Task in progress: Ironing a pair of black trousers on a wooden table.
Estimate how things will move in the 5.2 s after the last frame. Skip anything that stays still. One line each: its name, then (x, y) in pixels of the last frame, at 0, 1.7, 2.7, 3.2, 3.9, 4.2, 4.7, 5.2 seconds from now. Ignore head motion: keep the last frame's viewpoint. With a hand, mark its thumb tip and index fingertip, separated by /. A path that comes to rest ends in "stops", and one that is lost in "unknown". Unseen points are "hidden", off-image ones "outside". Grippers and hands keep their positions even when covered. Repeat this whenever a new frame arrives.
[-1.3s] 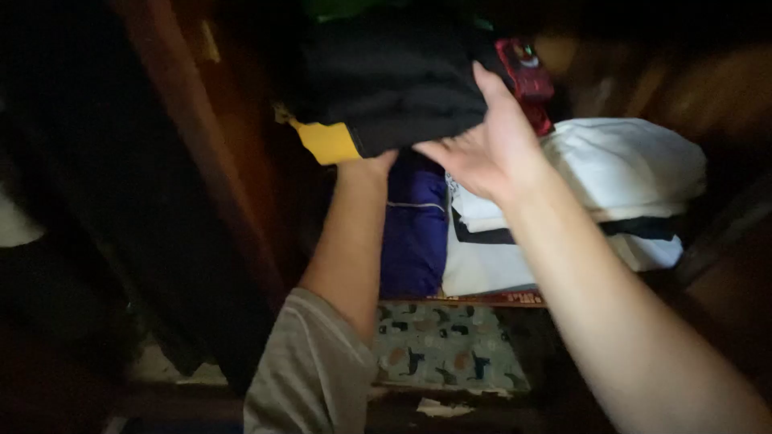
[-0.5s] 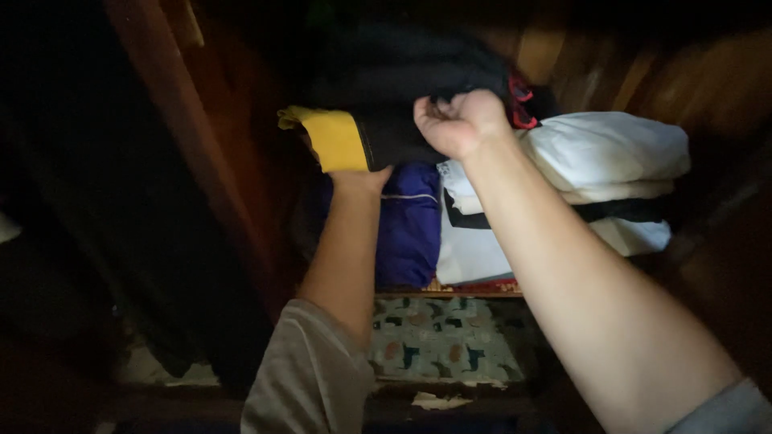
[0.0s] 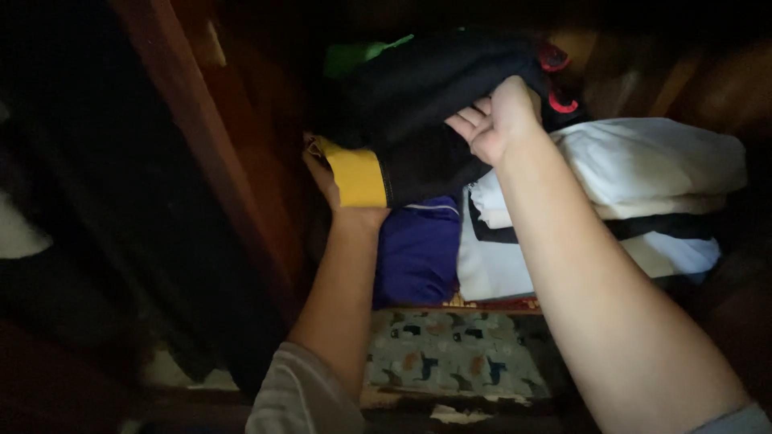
folded black garment with yellow band: (398, 163) (379, 179) (391, 190) (405, 285) (541, 400) outside outside outside
black shirt with green collar: (434, 75) (480, 114) (508, 90) (508, 90) hidden hidden hidden hidden
left hand: (310, 144)/(350, 139) (313, 148)/(325, 164) (259, 171)/(290, 157) (317, 250)/(331, 259) (468, 347)/(459, 361) outside outside outside
right hand: (481, 63)/(463, 67) (555, 72)/(526, 82) (511, 175)/(472, 152) (499, 268)/(489, 268) (662, 415)/outside outside outside outside

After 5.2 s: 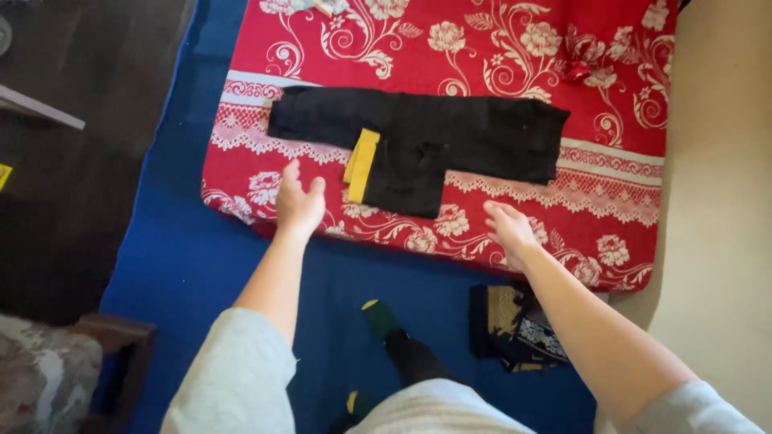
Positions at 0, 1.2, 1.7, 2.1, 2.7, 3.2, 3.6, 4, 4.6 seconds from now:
left hand: (321, 182)/(297, 165) outside outside outside unknown
right hand: (487, 202)/(490, 201) outside outside outside outside outside outside outside outside

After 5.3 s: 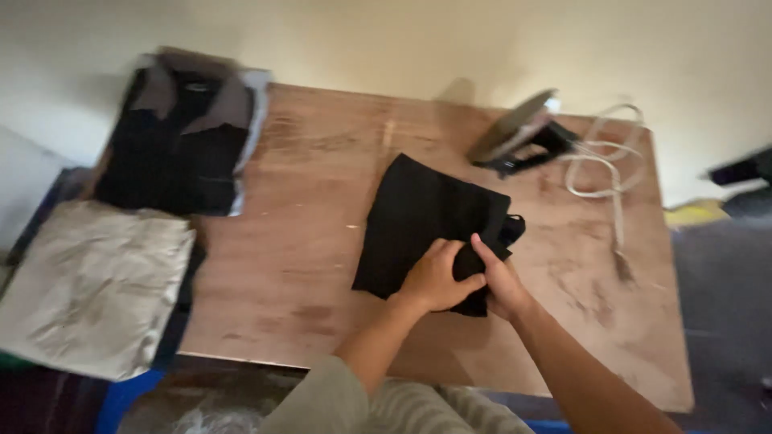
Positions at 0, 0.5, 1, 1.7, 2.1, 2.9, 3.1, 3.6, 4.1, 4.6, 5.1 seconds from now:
black trousers: (432, 229) (586, 290) (622, 284) (475, 234) (454, 235) (469, 246) (477, 250) (483, 262) (505, 276) (478, 260) (438, 196)
left hand: (484, 280)/(462, 252) (577, 286)/(568, 262) (461, 237)/(459, 223) (454, 209)/(430, 212) (416, 234)/(405, 232) (445, 216)/(434, 236) (443, 211)/(437, 231) (526, 250)/(492, 235) (584, 264)/(557, 242) (475, 225)/(478, 197) (418, 110)/(407, 92)
right hand: (479, 234)/(475, 240) (682, 284)/(640, 293) outside/(762, 321) (408, 260)/(423, 228) (467, 276)/(501, 250) (410, 305)/(428, 248) (457, 267)/(464, 239) (511, 281)/(518, 258) (566, 260)/(596, 237) (539, 267)/(526, 243) (485, 248)/(455, 228)

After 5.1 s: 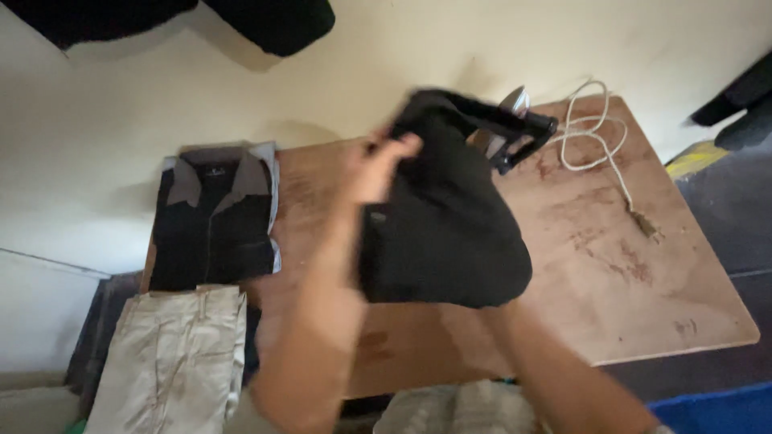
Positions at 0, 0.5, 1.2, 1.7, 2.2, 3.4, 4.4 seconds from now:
black trousers: (444, 211) (471, 224) (438, 264) (467, 283) (429, 285) (454, 283) (456, 281)
left hand: (408, 147)/(391, 133) (285, 236)/(284, 224) (272, 285)/(249, 293) (344, 283)/(321, 266) (467, 242)/(467, 220) (415, 219)/(407, 199) (309, 221)/(305, 215)
right hand: (499, 244)/(465, 234) (710, 216)/(659, 199) (723, 235)/(693, 227) outside (708, 253)/(714, 233) (768, 242)/(763, 239) (348, 213)/(355, 206)

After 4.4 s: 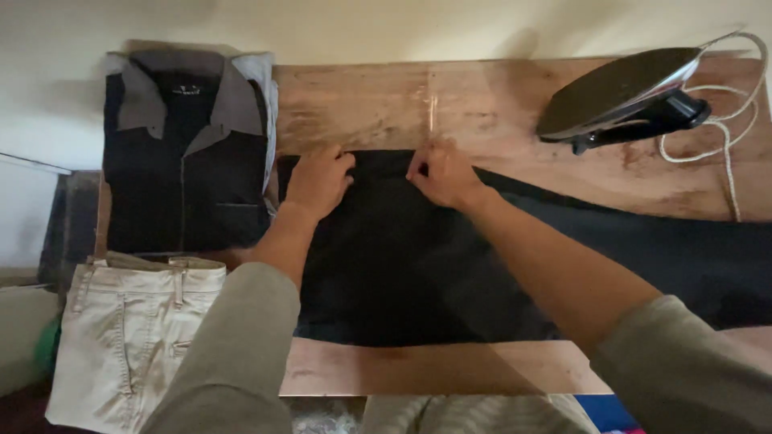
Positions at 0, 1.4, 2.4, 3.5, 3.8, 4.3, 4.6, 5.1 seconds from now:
clothes iron with white cord: (625, 102) (625, 102) (729, 303) (724, 296) (723, 306) (728, 292) (734, 288) (771, 294)
left hand: (350, 179)/(345, 170) (450, 247)/(441, 208) (604, 277)/(592, 233) (733, 284)/(715, 231) outside/(756, 244) outside/(759, 251) outside/(768, 250) outside
right hand: (405, 176)/(413, 167) (635, 121)/(718, 95) (737, 297)/(753, 273) (747, 258)/(738, 270) outside (732, 204)/(734, 189) outside outside

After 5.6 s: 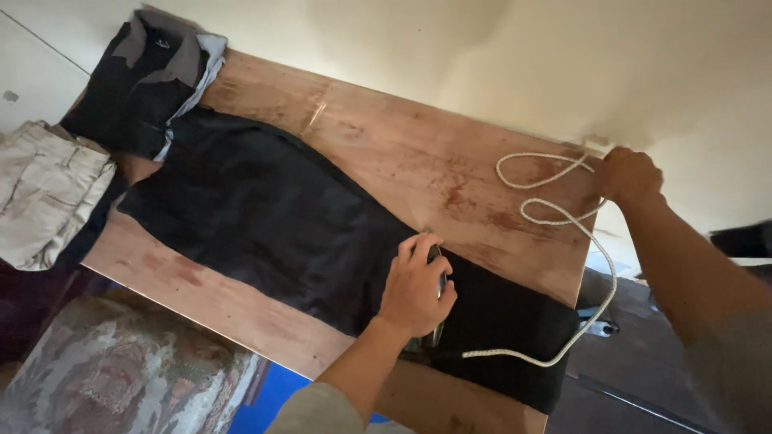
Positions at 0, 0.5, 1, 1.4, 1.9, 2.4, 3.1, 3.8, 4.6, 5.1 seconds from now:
clothes iron with white cord: (428, 301) (409, 307) (411, 303) (524, 358) (547, 350) (516, 338) (445, 348) (434, 318) (450, 304) (431, 315)
left hand: (448, 285)/(445, 275) (439, 276)/(439, 272) (376, 284)/(390, 255) (376, 294)/(394, 256) (379, 300)/(397, 256) (384, 309)/(398, 264) (385, 319)/(399, 266) (367, 311)/(383, 257) (354, 298)/(371, 241) (355, 301)/(373, 244)
right hand: (584, 166)/(611, 173) (412, 325)/(422, 308) (416, 277)/(434, 289) (549, 337)/(556, 363) (571, 334)/(578, 354) (528, 315)/(541, 335) (445, 330)/(466, 334) (439, 300)/(458, 313) (471, 279)/(481, 306) (447, 294)/(460, 322)

